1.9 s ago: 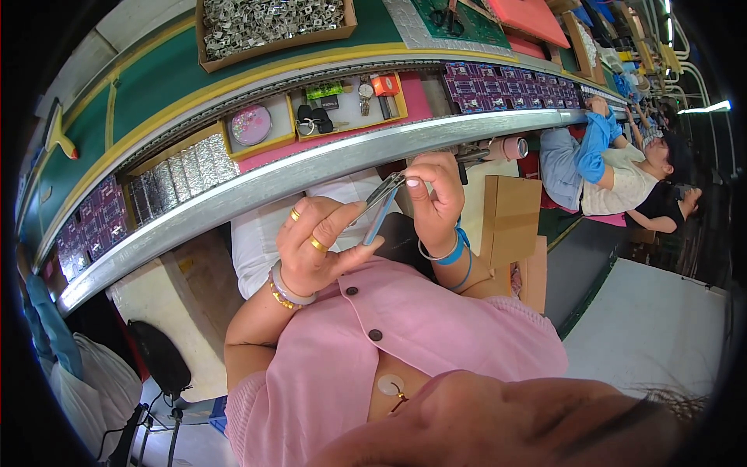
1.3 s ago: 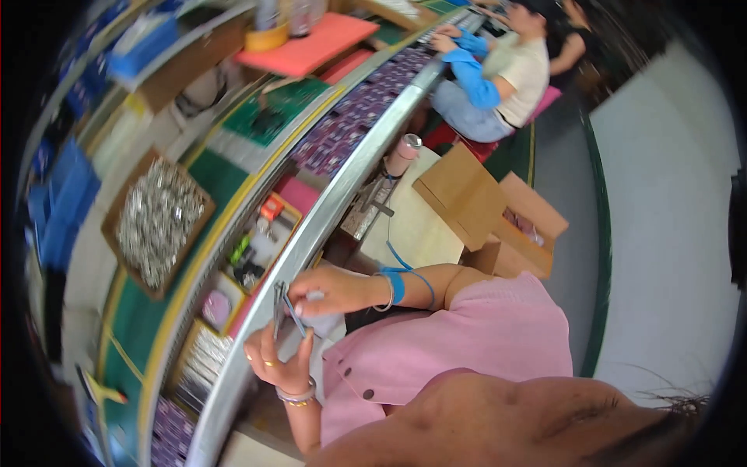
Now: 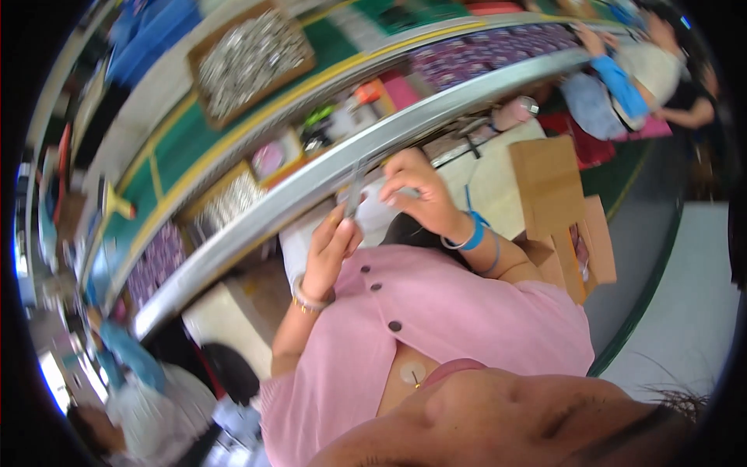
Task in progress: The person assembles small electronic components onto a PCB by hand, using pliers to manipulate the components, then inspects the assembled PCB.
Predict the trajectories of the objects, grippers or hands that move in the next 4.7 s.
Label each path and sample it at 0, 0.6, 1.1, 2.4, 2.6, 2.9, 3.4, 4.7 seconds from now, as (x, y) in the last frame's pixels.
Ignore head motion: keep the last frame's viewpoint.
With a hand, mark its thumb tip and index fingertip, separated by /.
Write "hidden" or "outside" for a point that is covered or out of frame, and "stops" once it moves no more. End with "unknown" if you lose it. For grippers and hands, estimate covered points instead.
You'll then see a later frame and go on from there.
silver nail clipper: (353, 196) (375, 205) (369, 208) (357, 212) (355, 213) (352, 214) stops
left hand: (349, 220)/(361, 197) (371, 238)/(367, 212) (370, 242)/(360, 215) (362, 238)/(352, 224) (361, 238)/(352, 223) (359, 238)/(350, 225) (354, 235)/(345, 221) (362, 237)/(345, 223)
right hand: (385, 202)/(386, 199) (379, 209)/(376, 203) (378, 215)/(377, 211) (373, 218)/(362, 219) (372, 212)/(361, 212) (369, 214)/(359, 213) (368, 214)/(358, 209) (369, 220)/(361, 217)

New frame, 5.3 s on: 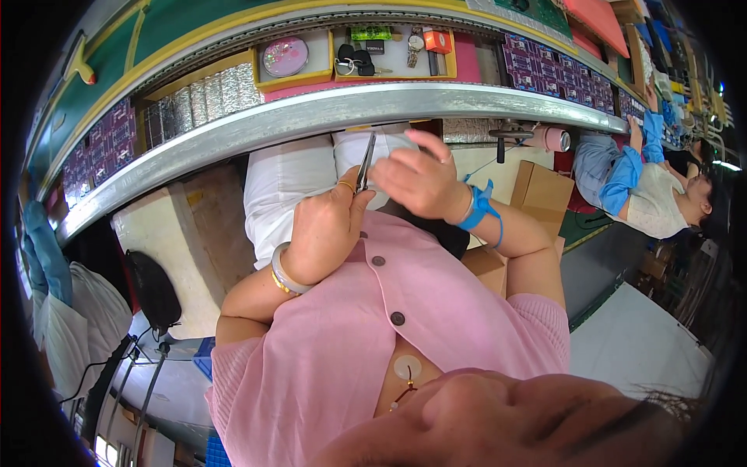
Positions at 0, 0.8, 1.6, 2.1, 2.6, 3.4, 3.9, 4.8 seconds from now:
silver nail clipper: (365, 162) (363, 169) (360, 163) (381, 160) (385, 162) (388, 169) (381, 168) (381, 170)
left hand: (372, 194)/(356, 170) (371, 198)/(354, 178) (369, 194)/(353, 174) (373, 196)/(367, 171) (378, 198)/(374, 170) (382, 203)/(370, 192) (379, 204)/(372, 175) (379, 203)/(372, 176)
right hand: (386, 181)/(378, 174) (383, 175)/(378, 169) (384, 176)/(377, 171) (424, 141)/(413, 148) (409, 155)/(405, 155) (391, 183)/(396, 176) (386, 178)/(393, 170) (385, 182)/(392, 175)

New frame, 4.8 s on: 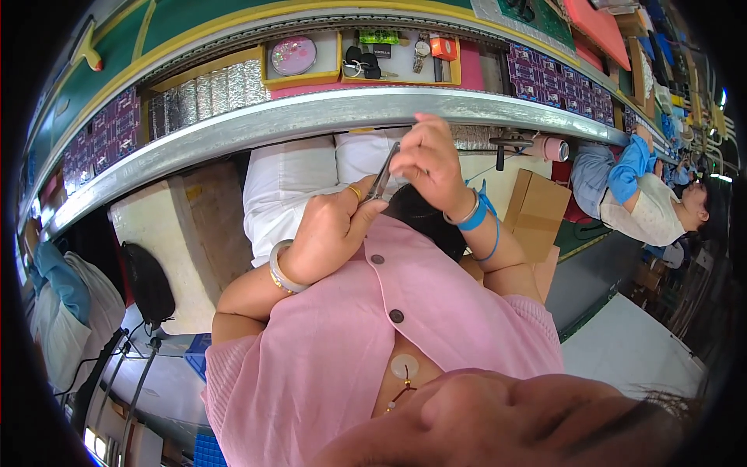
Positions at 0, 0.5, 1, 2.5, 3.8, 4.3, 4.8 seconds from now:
silver nail clipper: (384, 173) (383, 179) (381, 182) (377, 176) (380, 162) stops
left hand: (380, 205)/(374, 179) (378, 204)/(373, 180) (378, 204)/(374, 181) (376, 206)/(369, 180) (371, 193)/(365, 173) stops
right hand: (387, 185)/(394, 178) (386, 185)/(394, 177) (385, 191)/(393, 182) (387, 179)/(390, 179) (405, 170)/(401, 167) (460, 140)/(432, 154) (455, 116)/(433, 159)

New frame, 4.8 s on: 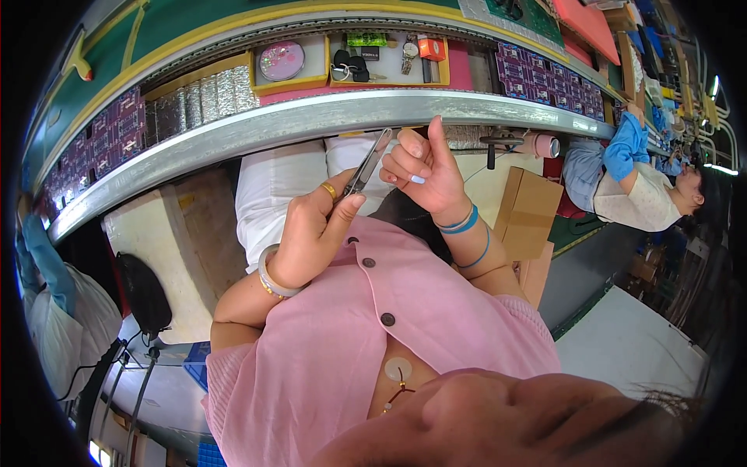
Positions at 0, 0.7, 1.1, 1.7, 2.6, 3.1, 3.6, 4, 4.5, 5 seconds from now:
silver nail clipper: (368, 163) (378, 176) (378, 175) (369, 176) (367, 171) (368, 173) (367, 173) (365, 170) (359, 151) (349, 133)
left hand: (361, 197)/(354, 175) (374, 208)/(369, 177) (375, 212)/(369, 179) (374, 207)/(362, 176) (372, 208)/(359, 182) (369, 206)/(359, 182) (369, 201)/(359, 178) (367, 200)/(358, 175) (356, 187)/(347, 159) (348, 169)/(342, 132)
right hand: (444, 115)/(424, 158) (381, 183)/(385, 173) (380, 178)/(388, 172) (370, 186)/(381, 180) (371, 174)/(380, 169) (370, 176)/(378, 172) (368, 181)/(376, 177) (369, 171)/(379, 166) (461, 129)/(418, 146) (402, 167)/(381, 119)

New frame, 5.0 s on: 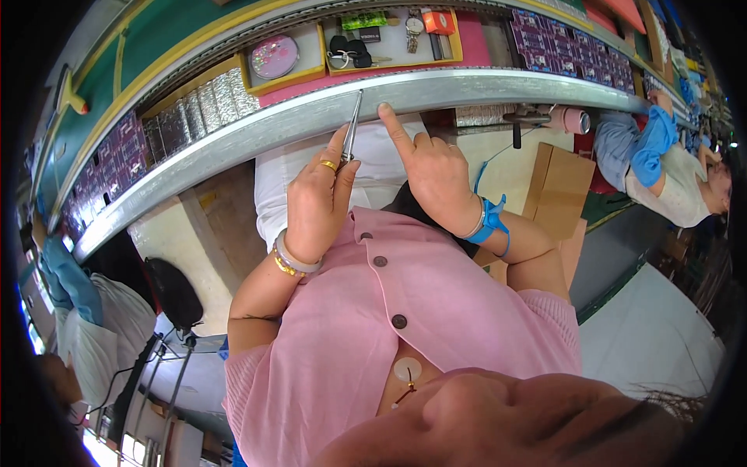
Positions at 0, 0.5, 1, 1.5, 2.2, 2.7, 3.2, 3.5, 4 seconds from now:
silver nail clipper: (353, 126) (374, 111) (368, 106) (366, 102) (369, 94) (362, 109) (372, 99) (370, 104) (380, 84)
left hand: (355, 164)/(345, 125) (370, 155)/(363, 110) (361, 149)/(353, 110) (358, 146)/(352, 106) (354, 139)/(352, 98) (349, 143)/(350, 105) (355, 137)/(353, 102) (354, 138)/(357, 102) (360, 123)/(362, 90)
right hand: (417, 154)/(387, 106) (393, 160)/(381, 108) (384, 162)/(378, 104) (376, 163)/(375, 103) (371, 159)/(374, 104) (363, 160)/(369, 106) (368, 153)/(376, 101) stops

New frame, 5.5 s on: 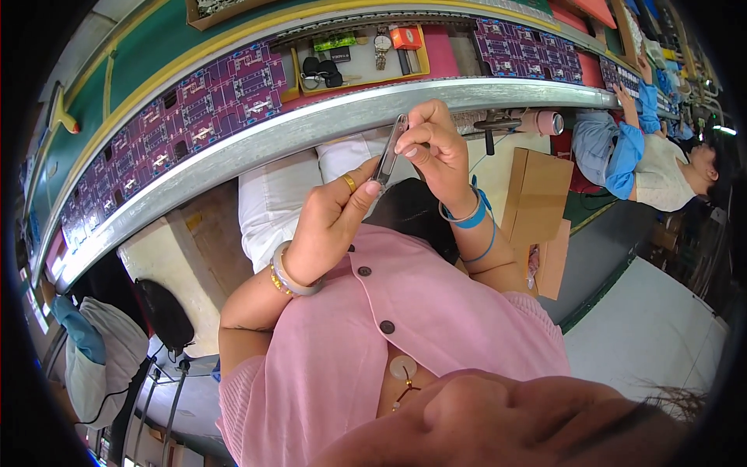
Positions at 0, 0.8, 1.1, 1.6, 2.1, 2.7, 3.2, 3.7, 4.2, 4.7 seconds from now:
silver nail clipper: (390, 152) (360, 124) outside outside stops
purple circuit board panel: (210, 105) (210, 105) (207, 109) (248, 93) (291, 67) stops
small metal terminal: hidden hidden hidden outside outside (368, 28) (360, 28) stops
small metal terminal: hidden hidden hidden hidden hidden hidden outside (279, 42) (300, 44) (291, 44)
small metal terminal: hidden hidden hidden hidden hidden hidden hidden hidden outside (376, 27)
left hand: (377, 184)/(379, 161) (337, 162)/(349, 143) (218, 125)/(196, 96) (215, 150)/(188, 119) outside outside (280, 4)/outside (278, 55)/(276, 36) (296, 57)/(297, 38) outside
right hand: (396, 151)/(398, 150) (412, 126)/(407, 71) (420, 13)/(422, 6) outside outside (374, 44)/(376, 35) (370, 10)/(367, 4) outside outside (383, 32)/(385, 19)

